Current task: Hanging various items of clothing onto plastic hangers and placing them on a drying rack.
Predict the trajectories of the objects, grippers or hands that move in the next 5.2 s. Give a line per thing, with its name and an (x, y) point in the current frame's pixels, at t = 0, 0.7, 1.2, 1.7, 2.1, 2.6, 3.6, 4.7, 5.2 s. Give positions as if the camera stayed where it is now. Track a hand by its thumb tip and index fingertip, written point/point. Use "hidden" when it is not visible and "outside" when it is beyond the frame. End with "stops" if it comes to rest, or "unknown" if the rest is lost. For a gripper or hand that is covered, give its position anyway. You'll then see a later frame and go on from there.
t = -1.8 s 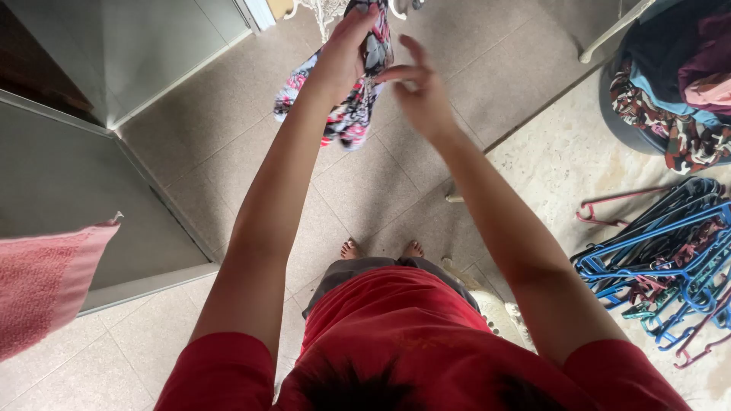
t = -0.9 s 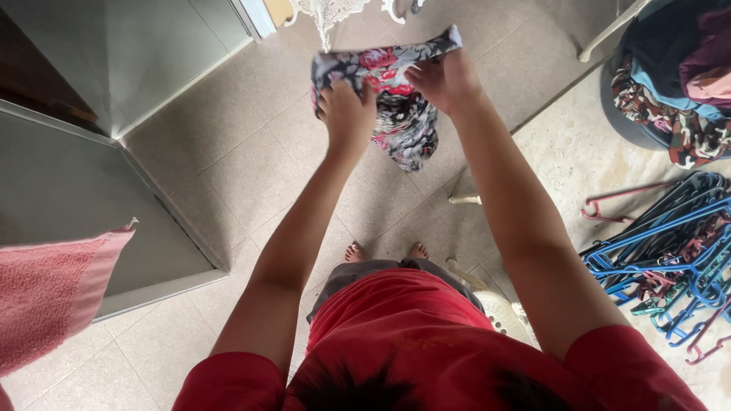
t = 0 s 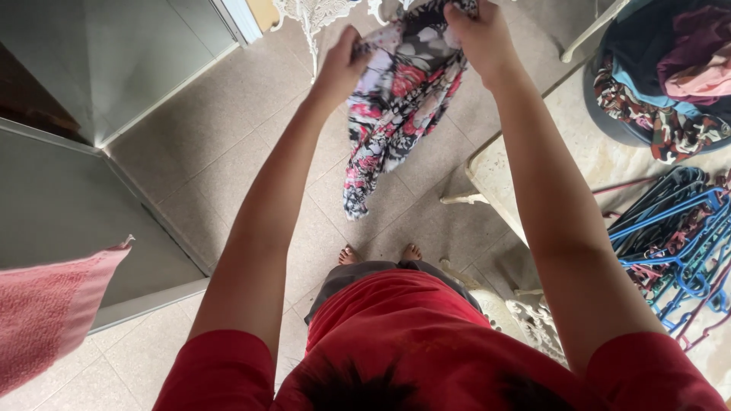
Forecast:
floral leggings: (400, 86) (382, 94) (417, 104) (427, 124) (427, 111) (393, 89) (409, 124) (343, 119) (364, 86)
left hand: (373, 59)/(366, 56) (323, 83)/(326, 73) (435, 79)/(439, 56) (419, 124)/(404, 96) (413, 113)/(407, 94) (433, 126)/(429, 98) (407, 102)/(410, 89) (349, 63)/(351, 51) (329, 77)/(322, 96)
right hand: (450, 9)/(452, 1) (430, 42)/(429, 34) (401, 93)/(396, 82) (394, 79)/(388, 65) (409, 62)/(401, 49) (403, 86)/(398, 75) (386, 89)/(379, 91) (359, 112)/(349, 111) (428, 45)/(432, 38)

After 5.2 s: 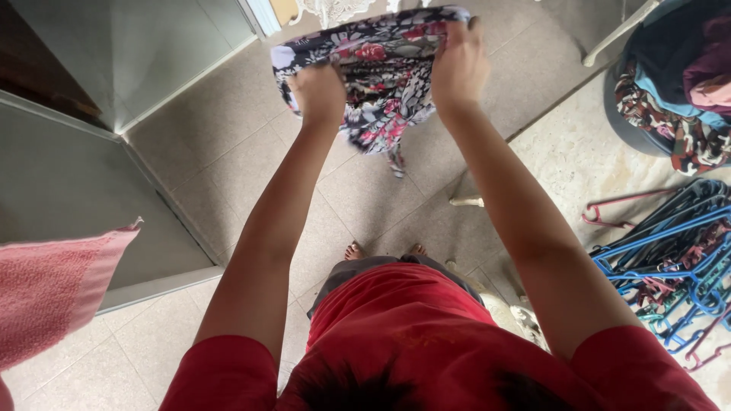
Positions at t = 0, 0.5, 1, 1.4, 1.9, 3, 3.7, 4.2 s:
floral leggings: (377, 74) (394, 81) (409, 66) (423, 110) (414, 121) (447, 102) (545, 165) (638, 213)
blue plastic hanger: (665, 249) (665, 249) (665, 249) (665, 249) (665, 249) (665, 249) (665, 249) outside
left hand: (341, 63)/(333, 82) (345, 85)/(339, 64) (414, 110)/(402, 73) (422, 69)/(418, 80) (431, 64)/(422, 59) (356, 61)/(365, 56) (579, 143)/(582, 118) (691, 188)/(696, 170)
right hand: (447, 34)/(451, 26) (485, 37)/(484, 23) (439, 34)/(441, 24) (474, 64)/(474, 68) (454, 67)/(437, 82) (546, 76)/(535, 84) (624, 128)/(633, 116) (671, 235)/(668, 233)

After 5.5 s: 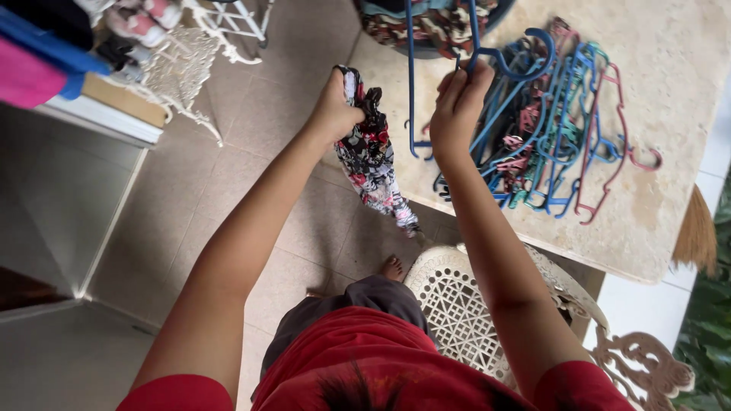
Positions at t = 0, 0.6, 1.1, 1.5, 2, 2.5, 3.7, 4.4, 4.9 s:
floral leggings: (368, 154) (275, 160) (156, 184) (164, 184) (189, 198) (155, 235) (164, 196) (169, 151) (185, 58)
blue plastic hanger: (451, 46) (317, 41) (185, 110) (159, 81) (164, 133) (105, 151) (100, 83) (89, 21) outside
left hand: (362, 113)/(358, 82) (257, 120)/(251, 84) (59, 127)/(43, 102) (65, 182)/(63, 164) (76, 173)/(81, 172) (44, 206)/(25, 182) (21, 166)/(14, 170) (8, 96)/outside outside
right hand: (460, 71)/(464, 62) (323, 71)/(319, 67) (216, 143)/(212, 142) (159, 96)/(148, 87) (193, 150)/(172, 137) (119, 147)/(98, 140) (232, 50)/(232, 31) outside outside

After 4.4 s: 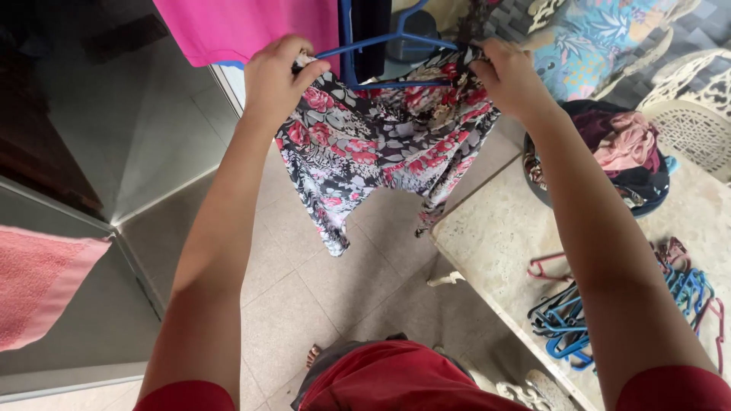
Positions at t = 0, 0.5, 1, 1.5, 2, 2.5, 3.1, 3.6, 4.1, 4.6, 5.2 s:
floral leggings: (377, 148) (418, 97) (456, 45) outside outside outside outside outside outside outside outside
blue plastic hanger: (397, 48) outside outside outside outside outside outside outside outside outside outside
left hand: (328, 63)/(309, 57) outside outside outside outside outside outside outside outside outside outside
right hand: (472, 68)/(482, 59) outside outside outside outside outside outside outside outside outside outside

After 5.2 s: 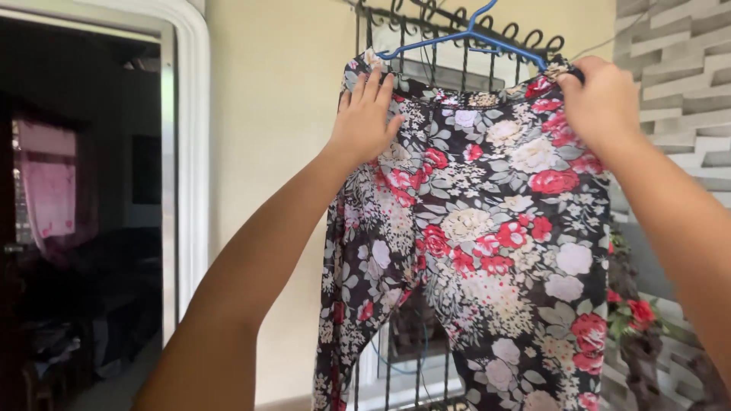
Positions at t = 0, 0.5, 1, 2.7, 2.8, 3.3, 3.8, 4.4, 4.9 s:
floral leggings: (468, 223) (408, 192) (398, 208) outside stops
blue plastic hanger: (468, 38) (404, 3) (387, 33) (392, 27) stops
pink T-shirt on teal hanger: (104, 297) (104, 297) (104, 297) (104, 297) (104, 297) (104, 297) (104, 297) (104, 297) outside
blue T-shirt on teal hanger: hidden hidden hidden hidden hidden (203, 196) (250, 232) (298, 261) (275, 279)
black garment on blue hanger: hidden hidden hidden hidden outside (274, 289) (345, 266) (387, 278) outside
left hand: (401, 119)/(388, 75) (377, 100)/(356, 61) (376, 109)/(357, 69) unknown
right hand: (561, 75)/(571, 71) (475, 32)/(486, 35) (458, 59)/(476, 54) outside outside (309, 65)/(320, 57) (379, 90)/(386, 84) (380, 83)/(371, 66) outside/(219, 1)

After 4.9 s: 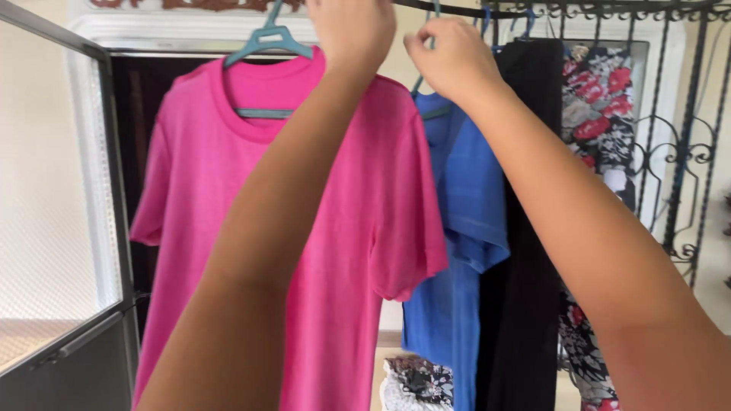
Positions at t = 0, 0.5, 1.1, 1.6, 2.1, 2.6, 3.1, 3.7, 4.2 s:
pink T-shirt on teal hanger: (297, 223) (378, 226) (434, 259) (383, 395) (383, 395) (383, 395) (383, 395) hidden hidden
blue T-shirt on teal hanger: (457, 223) outside outside outside outside outside outside outside hidden
left hand: (382, 1)/(373, 5) (419, 51)/(370, 12) (513, 143)/(474, 89) outside/(583, 390) unknown
right hand: (415, 35)/(427, 40) (421, 72)/(430, 75) (534, 157)/(545, 123) outside unknown

